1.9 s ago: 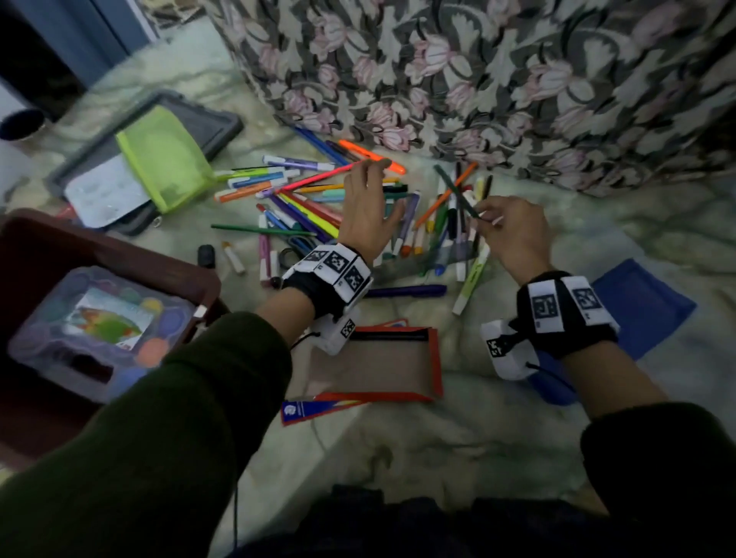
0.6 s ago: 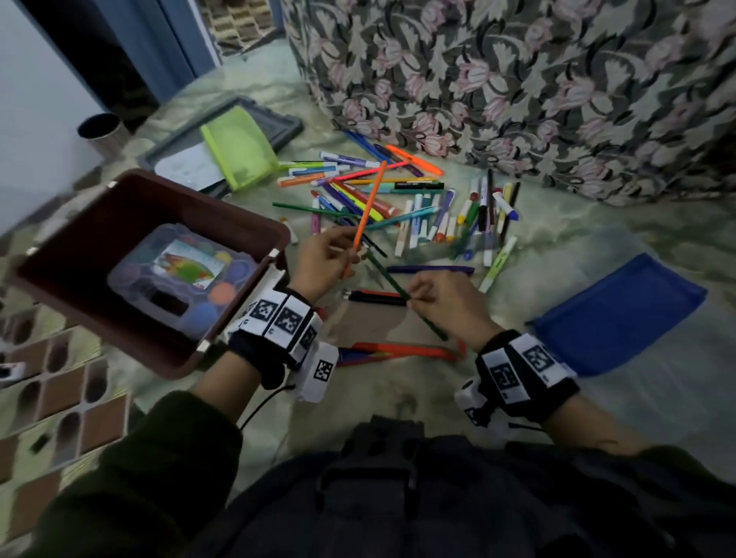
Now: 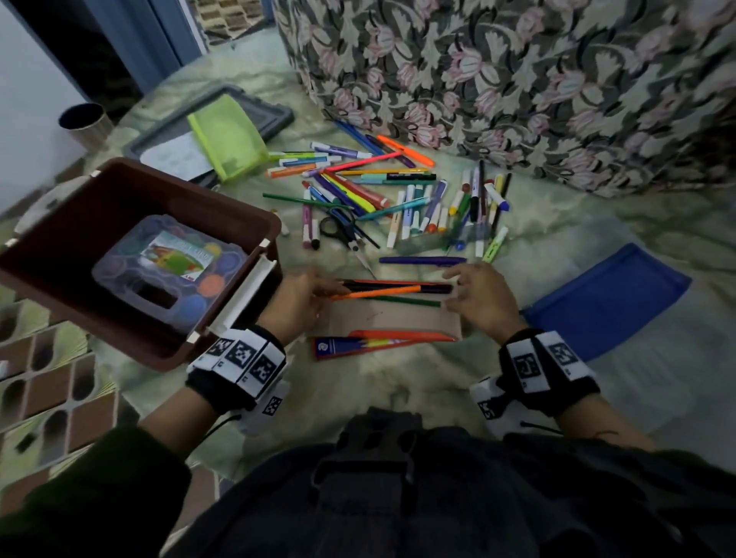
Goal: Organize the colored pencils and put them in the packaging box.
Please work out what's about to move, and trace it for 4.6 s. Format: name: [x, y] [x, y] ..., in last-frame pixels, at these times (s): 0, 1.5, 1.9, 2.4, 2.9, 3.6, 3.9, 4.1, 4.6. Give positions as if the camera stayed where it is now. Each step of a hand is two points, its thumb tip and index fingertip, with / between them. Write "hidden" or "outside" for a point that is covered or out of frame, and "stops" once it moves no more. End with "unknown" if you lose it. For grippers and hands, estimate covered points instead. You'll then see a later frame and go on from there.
orange colored pencil: [374, 293] [399, 299] stops
reddish-brown colored pencil: [481, 201] [481, 201] [480, 203] [540, 204] [552, 245] [505, 203] [417, 255] [382, 281] [370, 306]
dark brown colored pencil: [500, 204] [500, 204] [500, 204] [500, 204] [515, 200] [480, 149] [405, 211] [373, 230] [364, 262]
left hand: [318, 296]/[345, 286] [380, 302]/[378, 280] [394, 266]/[388, 269] [497, 211]/[505, 208] [500, 211]/[498, 195] [467, 187]/[464, 182] [377, 233]/[384, 226] [345, 256]/[349, 250] [334, 286]/[340, 277]
right hand: [443, 305]/[443, 279] [502, 209]/[479, 195] [484, 207]/[475, 208] [573, 184]/[567, 178] [578, 223]/[578, 211] [518, 173]/[536, 167] [408, 239]/[417, 223] [372, 287]/[367, 272] [379, 316]/[367, 290]

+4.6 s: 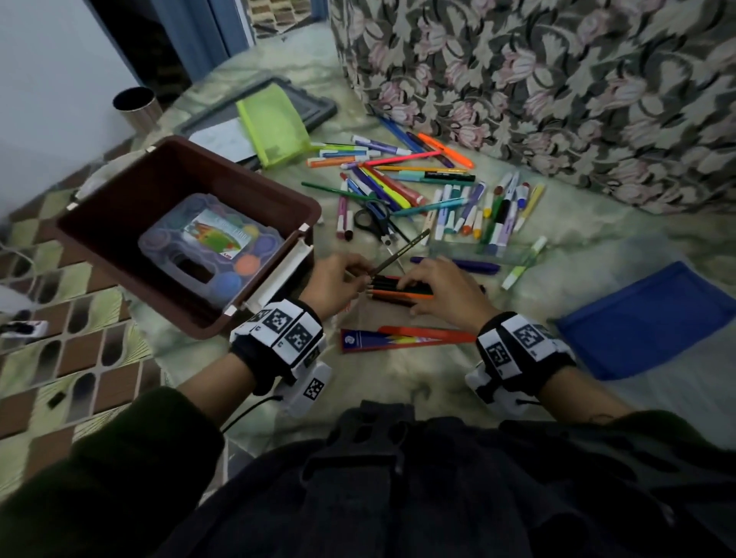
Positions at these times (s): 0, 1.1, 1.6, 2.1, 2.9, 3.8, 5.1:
reddish-brown colored pencil: [398, 300] [431, 307] stops
dark brown colored pencil: [397, 255] [439, 305] [429, 302] stops
pink colored pencil: [397, 159] [397, 159] [397, 159] [397, 159] [394, 158] [426, 142] [400, 305]
green colored pencil: [343, 193] [343, 193] [343, 193] [343, 193] [342, 193] hidden [390, 236]
left hand: [364, 277]/[371, 269] [410, 313]/[414, 288] [408, 308]/[410, 274] [414, 305]/[410, 276] [377, 207]/[386, 188] [404, 160]/[414, 143] [382, 201]/[380, 159]
right hand: [406, 312]/[396, 284] [483, 301]/[482, 282] [487, 288]/[482, 281] [479, 282]/[475, 277] [425, 176]/[409, 172] [449, 158]/[445, 154] [434, 313]/[425, 307]

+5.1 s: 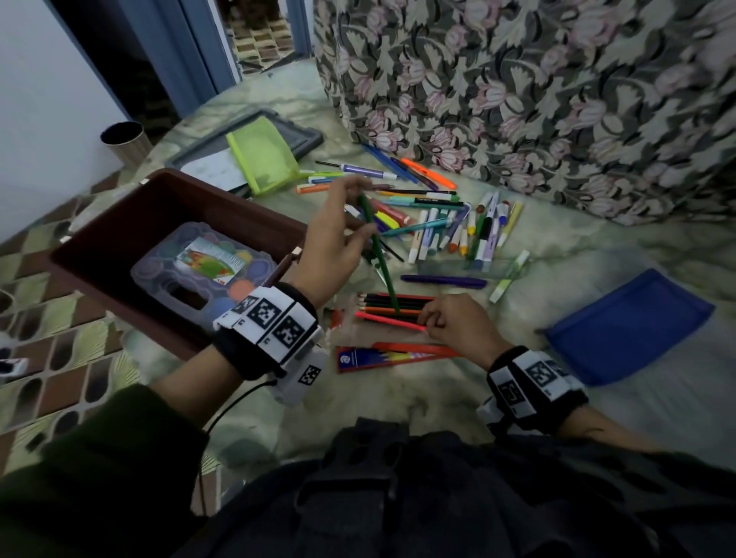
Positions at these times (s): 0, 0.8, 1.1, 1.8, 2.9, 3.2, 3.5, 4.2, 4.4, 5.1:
pink colored pencil: [393, 322] [416, 325] stops
green colored pencil: [381, 255] [415, 327] [416, 331] [425, 333] [414, 331] stops
yellow colored pencil: [420, 193] [420, 193] [420, 193] [420, 193] [420, 193] [420, 193] [420, 193] hidden hidden [436, 170]
left hand: [371, 223]/[368, 184] [379, 319]/[381, 309] [381, 328]/[379, 320] [392, 323]/[390, 319] [389, 181]/[403, 177] [400, 188]/[407, 182] [400, 189]/[406, 188] [398, 194]/[404, 194] [399, 195]/[400, 188] [395, 166]/[405, 161]
right hand: [427, 328]/[418, 323] [471, 322]/[470, 303] [470, 321]/[471, 299] [466, 308]/[468, 296] [461, 177]/[447, 178] [469, 183]/[452, 180] [450, 185]/[439, 182] [450, 191]/[438, 192] [435, 199]/[429, 198] [457, 195]/[456, 193]

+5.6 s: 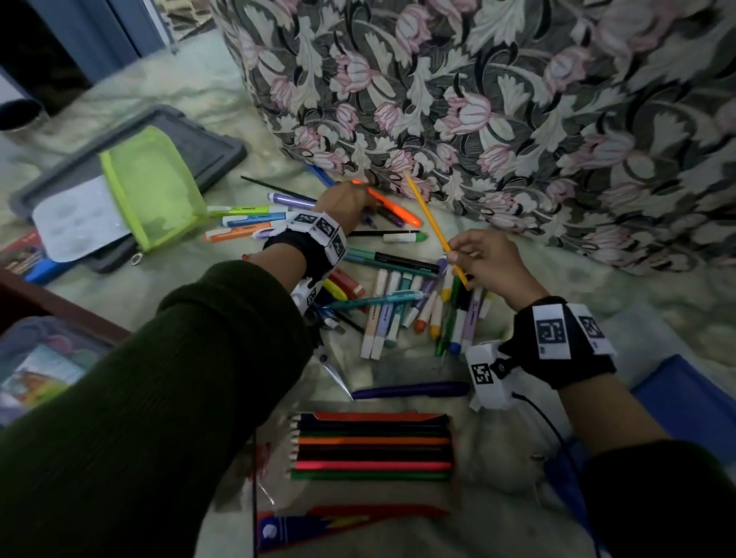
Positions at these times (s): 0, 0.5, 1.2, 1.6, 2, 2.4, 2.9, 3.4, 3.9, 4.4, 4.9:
yellow colored pencil: [437, 230] [421, 250] [459, 252] [409, 358] [361, 466] [343, 476] [360, 481] stops
blue colored pencil: [328, 181] [327, 203] [394, 223] [355, 392] [306, 470] [327, 482] [335, 489] [372, 499] [359, 491] stops
left hand: [363, 210]/[373, 206] [359, 227]/[371, 229] [397, 172]/[397, 152] [313, 341]/[313, 319] [254, 425]/[243, 416] [273, 441]/[260, 450] [272, 473]/[279, 460] [304, 499]/[312, 485] [316, 491]/[330, 478] [333, 509]/[323, 408] [331, 505]/[320, 403]
right hand: [447, 251]/[447, 246] [427, 272]/[429, 266] [454, 284]/[455, 268] [418, 395]/[417, 370] [389, 470]/[380, 464] [393, 484]/[389, 485] [395, 484]/[383, 483] [435, 446]/[432, 415] [446, 445]/[441, 414] [430, 436]/[434, 409] [406, 342]/[396, 329]

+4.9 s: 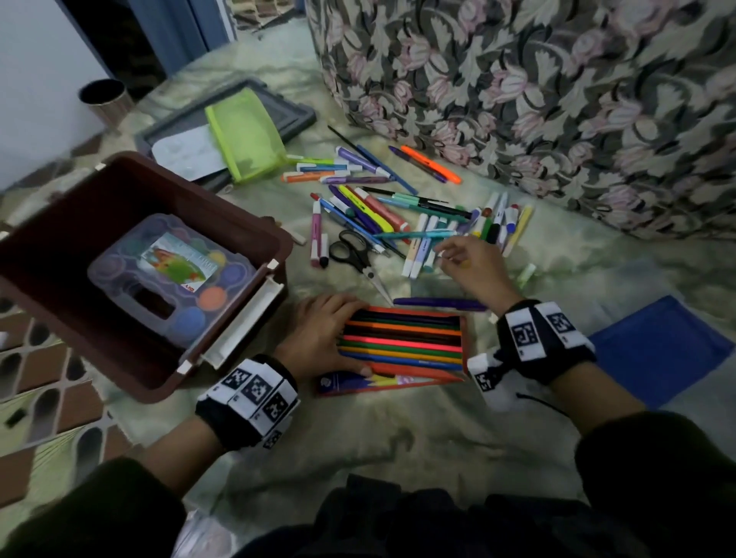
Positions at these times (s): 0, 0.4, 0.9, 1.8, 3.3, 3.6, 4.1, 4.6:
light blue colored pencil: [389, 171] [389, 171] [386, 168] [412, 259] [383, 344] [380, 350] [397, 353] [397, 353]
left hand: [373, 370]/[368, 301] [374, 366]/[365, 299] [372, 369]/[362, 303] [370, 367]/[365, 300] [338, 336]/[346, 329] [336, 342]/[347, 336] [337, 341]/[340, 326] [400, 378]/[400, 299]
right hand: [441, 259]/[433, 251] [420, 177]/[411, 168] [411, 188]/[412, 186] [392, 294]/[392, 298] [417, 340]/[413, 336] [419, 343]/[414, 343] [458, 335]/[445, 326] [446, 348]/[452, 316]

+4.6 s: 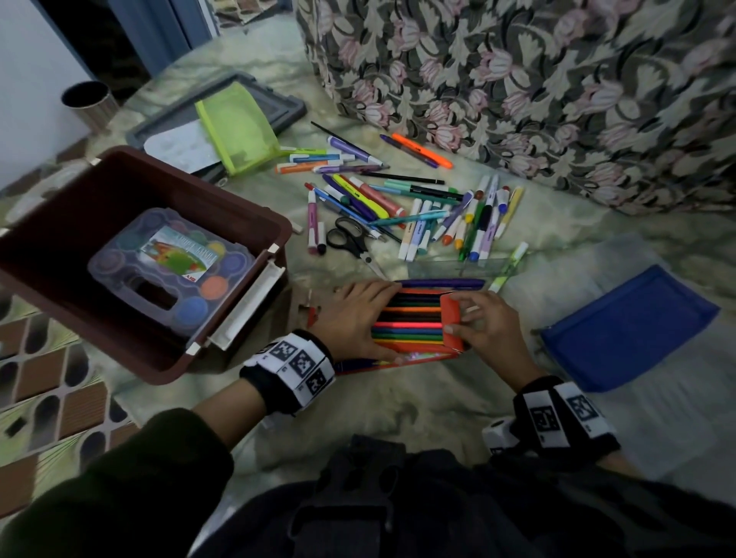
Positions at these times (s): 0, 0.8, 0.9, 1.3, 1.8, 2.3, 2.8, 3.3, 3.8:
orange cardboard pencil tray: [391, 320] [376, 320] [371, 314] [354, 300] [357, 305] [357, 302] [356, 308] [353, 312] [355, 324]
printed colored pencil box sleeve: [391, 360] [391, 360] [391, 360] [390, 340] [432, 332] [483, 301] [499, 315] [485, 321] [474, 330]
left hand: [402, 358]/[398, 282] [412, 348]/[428, 288] [409, 339]/[417, 280] [391, 325]/[392, 261] [393, 330]/[395, 270] [390, 330]/[393, 269] [391, 335]/[395, 275] [394, 341]/[399, 282] [395, 354]/[401, 301]
right hand: [445, 327]/[449, 296] [448, 305]/[445, 296] [444, 302]/[439, 286] [404, 345]/[409, 282] [419, 363]/[423, 284] [462, 337]/[475, 264] [490, 352]/[482, 275] [478, 356]/[463, 277] [460, 363]/[451, 283]

